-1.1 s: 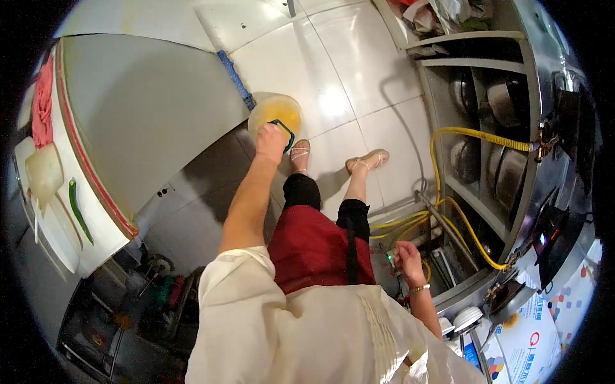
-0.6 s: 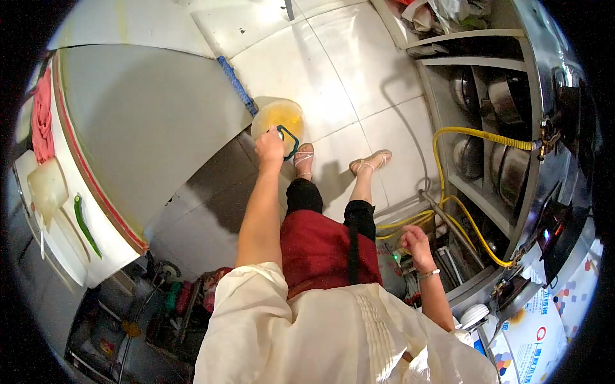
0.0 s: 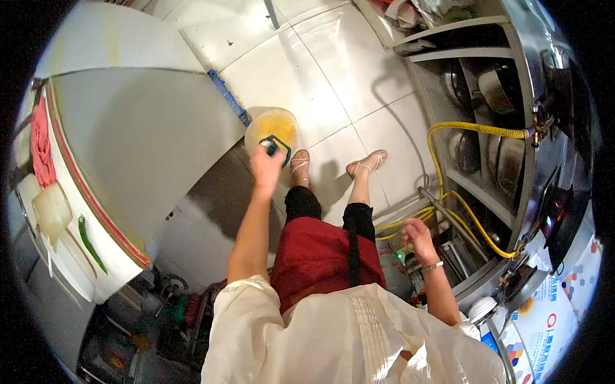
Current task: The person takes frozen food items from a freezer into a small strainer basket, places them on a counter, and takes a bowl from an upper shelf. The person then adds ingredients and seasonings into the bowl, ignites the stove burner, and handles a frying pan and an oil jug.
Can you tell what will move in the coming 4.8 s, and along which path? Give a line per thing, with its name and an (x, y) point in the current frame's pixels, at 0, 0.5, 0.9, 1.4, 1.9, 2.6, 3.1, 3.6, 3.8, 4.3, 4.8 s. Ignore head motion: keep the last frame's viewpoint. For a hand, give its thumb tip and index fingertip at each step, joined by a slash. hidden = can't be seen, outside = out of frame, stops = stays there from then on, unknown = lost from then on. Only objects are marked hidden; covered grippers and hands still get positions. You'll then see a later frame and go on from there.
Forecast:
large clear plastic oil jug: (272, 133) (314, 140) (531, 297) (540, 275) (544, 258) (572, 238) (570, 237) (559, 206) (557, 209) (525, 226) (443, 231)
left hand: (285, 154)/(270, 151) (366, 177)/(356, 167) outside/(530, 374) unknown
right hand: (408, 226)/(404, 222) (405, 240)/(401, 236) (446, 223)/(433, 213) (500, 293)/(504, 270) (504, 308)/(506, 289) (548, 315)/(547, 297) (555, 317)/(551, 301) (530, 300)/(535, 279) (522, 301)/(527, 274) (483, 287)/(486, 262) (419, 293)/(414, 294)

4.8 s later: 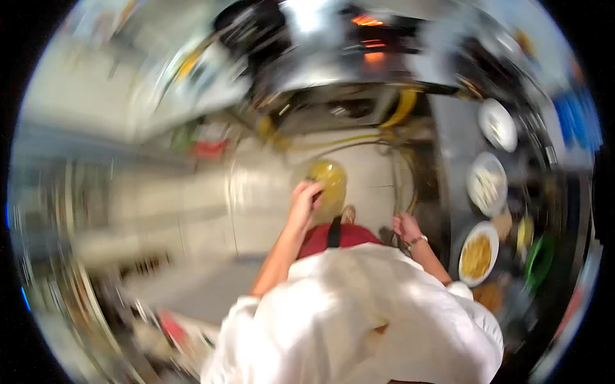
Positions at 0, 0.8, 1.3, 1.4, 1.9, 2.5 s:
large clear plastic oil jug: (324, 186) (274, 280) (288, 280) stops
left hand: (320, 183)/(316, 188) (261, 283)/(265, 283) (293, 295)/(290, 298) (296, 294)/(292, 298) (284, 292)/(286, 296) (278, 292)/(283, 293)
right hand: (401, 212)/(397, 217) (313, 241)/(319, 236) (320, 245)/(328, 240) (317, 247)/(325, 242) (316, 240)/(324, 235) (315, 244)/(322, 239)

